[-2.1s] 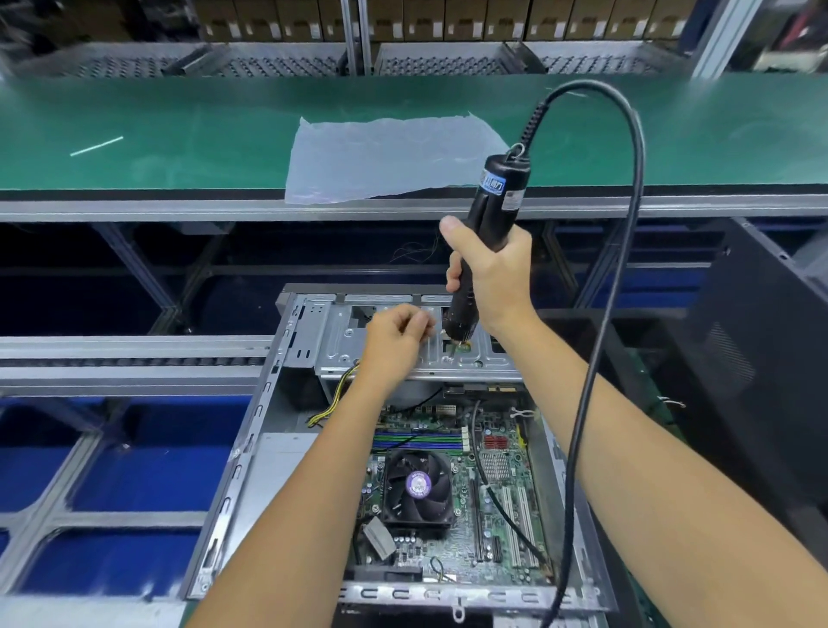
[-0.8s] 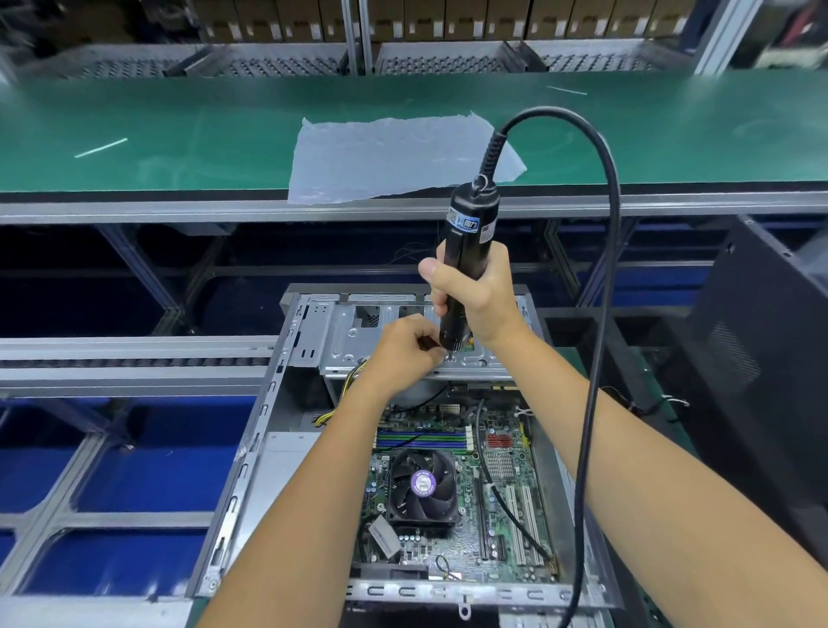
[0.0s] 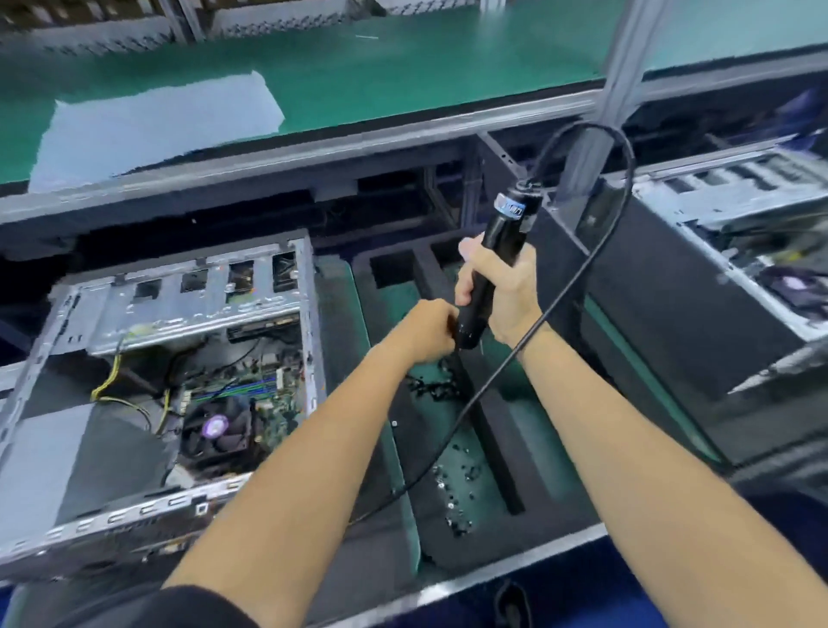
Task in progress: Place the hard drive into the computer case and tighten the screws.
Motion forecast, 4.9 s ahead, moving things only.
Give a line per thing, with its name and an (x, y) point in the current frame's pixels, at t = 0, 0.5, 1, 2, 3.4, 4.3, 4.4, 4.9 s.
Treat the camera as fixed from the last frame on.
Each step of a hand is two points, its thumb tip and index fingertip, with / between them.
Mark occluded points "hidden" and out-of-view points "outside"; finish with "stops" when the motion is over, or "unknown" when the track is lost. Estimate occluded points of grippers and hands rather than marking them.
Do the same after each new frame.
black corded electric screwdriver: (495, 263) (485, 340) (476, 338) (503, 188) (479, 316) (473, 325) stops
left hand: (449, 335)/(448, 341) (445, 427)/(443, 420) (449, 436)/(446, 441) (430, 364)/(441, 366) (445, 413)/(441, 411) (437, 467)/(444, 459) (438, 466)/(444, 460) (446, 464)/(451, 458)
right hand: (456, 240)/(473, 261) (454, 336)/(465, 354) (446, 337)/(462, 355) (465, 160)/(478, 187) (447, 308)/(460, 324) (444, 314)/(450, 331) (445, 314)/(452, 330) (448, 316)/(454, 337)

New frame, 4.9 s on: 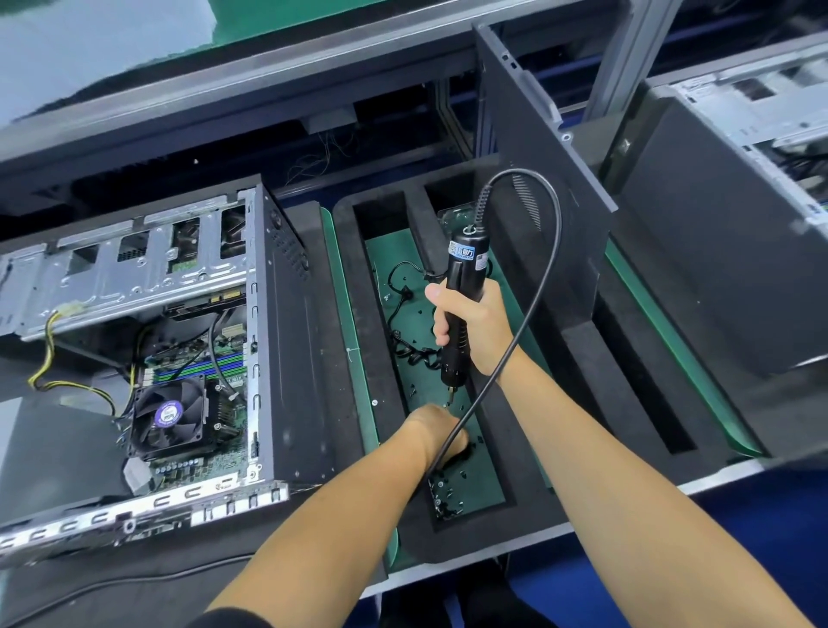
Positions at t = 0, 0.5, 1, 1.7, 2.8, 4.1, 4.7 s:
black corded electric screwdriver: (462, 300) (473, 300) (475, 289) outside outside (46, 106) (82, 114)
small screw: hidden hidden hidden (335, 179) (175, 223) (233, 252) (226, 255)
left hand: (436, 440)/(443, 432) (441, 439)/(451, 435) (435, 434)/(431, 424) (322, 197)/(331, 188) (175, 239)/(171, 224) (233, 254)/(233, 253) (226, 254)/(219, 255)
right hand: (424, 287)/(436, 308) (435, 289)/(445, 307) (435, 276)/(444, 296) outside outside/(21, 16) (43, 91)/(87, 127) (88, 120)/(104, 144)

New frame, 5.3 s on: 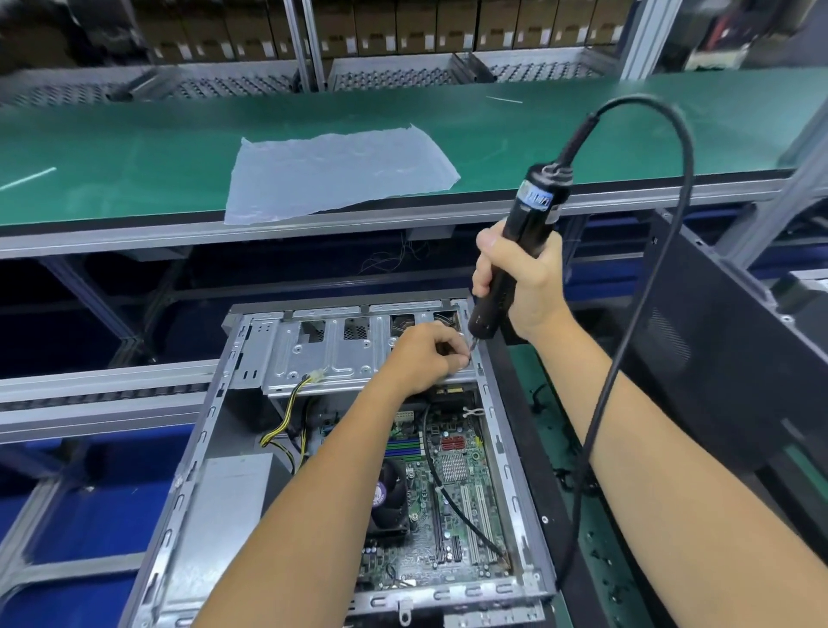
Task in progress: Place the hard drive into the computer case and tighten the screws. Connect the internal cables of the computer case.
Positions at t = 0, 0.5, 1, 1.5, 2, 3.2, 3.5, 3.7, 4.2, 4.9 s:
black corded electric screwdriver: (519, 246) (687, 268) (778, 394) (586, 494) hidden (578, 500) stops
black cable bundle with connectors: hidden hidden hidden (639, 399) (639, 399) (602, 396) (614, 357) (622, 345) (653, 255) (703, 315)
left hand: (465, 359)/(468, 357) (483, 342)/(493, 345) (626, 341)/(648, 349) (582, 345)/(566, 338) (546, 395)/(548, 379) (556, 418)/(552, 419) (572, 410)/(566, 408) (579, 401)/(570, 400) (622, 325)/(591, 302) (649, 300)/(664, 341)
right hand: (476, 235)/(488, 255) (600, 239)/(610, 265) (655, 338)/(655, 370) (529, 407)/(510, 430) (519, 434)/(512, 437) (607, 395)/(604, 391) (632, 363)/(637, 354) (642, 319)/(650, 323) (730, 233)/(723, 249) (688, 310)/(700, 270)

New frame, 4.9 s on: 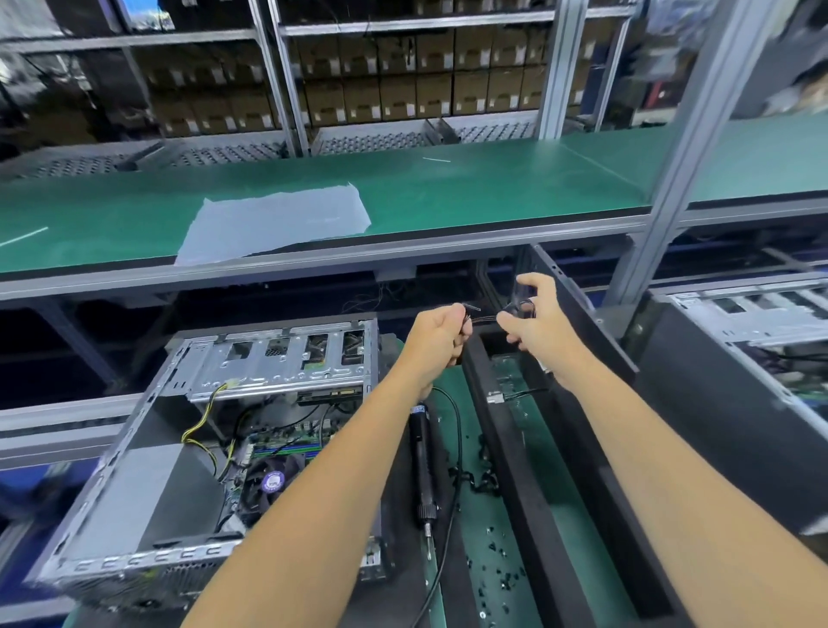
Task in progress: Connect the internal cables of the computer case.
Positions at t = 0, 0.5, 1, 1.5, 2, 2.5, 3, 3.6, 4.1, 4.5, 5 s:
black cable bundle with connectors: (498, 315) (466, 319) (300, 361) (251, 390) (270, 392) (261, 389) (253, 390) (272, 415) (234, 403) (291, 432) (320, 410)
left hand: (459, 305)/(466, 335) (446, 267)/(461, 301) (258, 293)/(263, 305) (162, 339)/(183, 333) (184, 337)/(204, 332) (174, 333)/(197, 327) (200, 326)/(215, 322) (267, 391)/(270, 395) (219, 364)/(221, 379) (301, 393)/(302, 392) (321, 406)/(328, 405)
right hand: (500, 314)/(512, 283) (465, 285)/(461, 297) (333, 337)/(317, 315) (290, 387)/(262, 388) (344, 331)/(312, 355) (305, 398)/(293, 409) (312, 357)/(306, 355) (291, 397)/(288, 382) (287, 405)/(294, 418) (312, 402)/(295, 397) (357, 387)/(348, 376)

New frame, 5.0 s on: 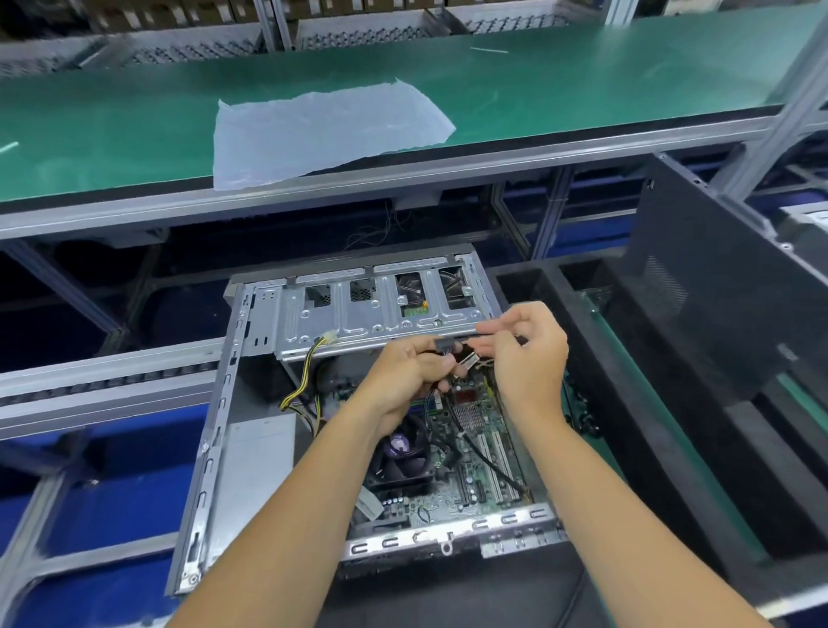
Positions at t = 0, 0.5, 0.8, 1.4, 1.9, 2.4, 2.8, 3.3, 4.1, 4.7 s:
black cable bundle with connectors: (462, 366) (464, 435) (474, 390) (478, 380) (477, 376) (480, 379) (481, 380) (439, 385) (386, 411) (407, 424)
left hand: (454, 361)/(455, 358) (482, 363)/(484, 365) (482, 374)/(489, 363) (471, 368)/(483, 362) (473, 367)/(483, 361) (472, 359)/(480, 358) (464, 347)/(491, 355) (410, 347)/(422, 353) (361, 377)/(358, 389) (383, 384)/(389, 384)
right hand: (504, 337)/(498, 324) (473, 383)/(471, 394) (490, 350)/(484, 348) (511, 342)/(500, 347) (511, 342)/(498, 343) (510, 343)/(499, 346) (510, 345)/(499, 347) (425, 341)/(410, 336) (407, 389)/(395, 377) (404, 391)/(403, 388)

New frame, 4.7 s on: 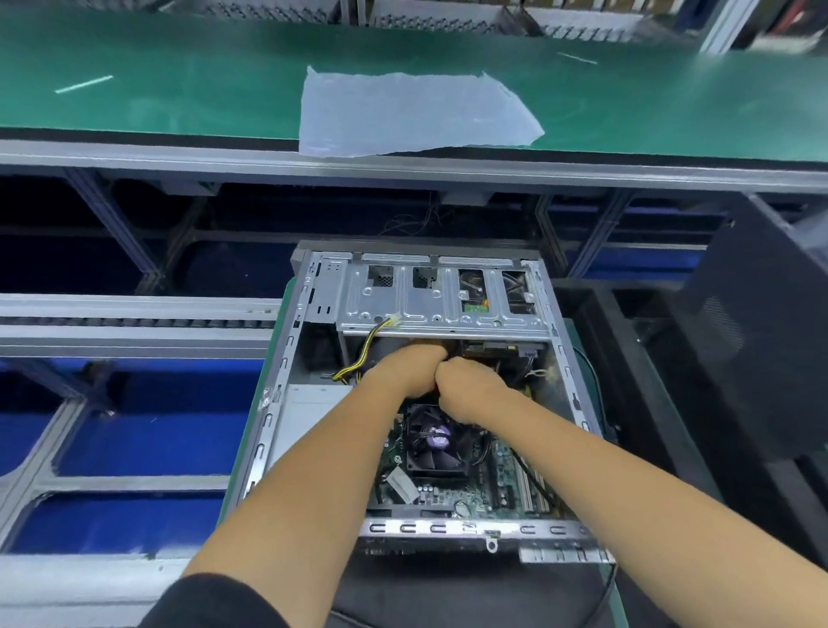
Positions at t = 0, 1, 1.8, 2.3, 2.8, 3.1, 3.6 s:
black cable bundle with connectors: (446, 417) (447, 396) (440, 382) (432, 375) stops
left hand: (428, 374)/(434, 375) (442, 367)/(426, 362) (423, 355)/(420, 359) (417, 360)/(418, 364) (467, 375)/(448, 361) (414, 369)/(419, 378) (422, 375)/(423, 383)
right hand: (450, 384)/(448, 381) (563, 290)/(550, 302) (557, 291)/(554, 306) (556, 291)/(555, 306) (554, 288)/(552, 306) stops

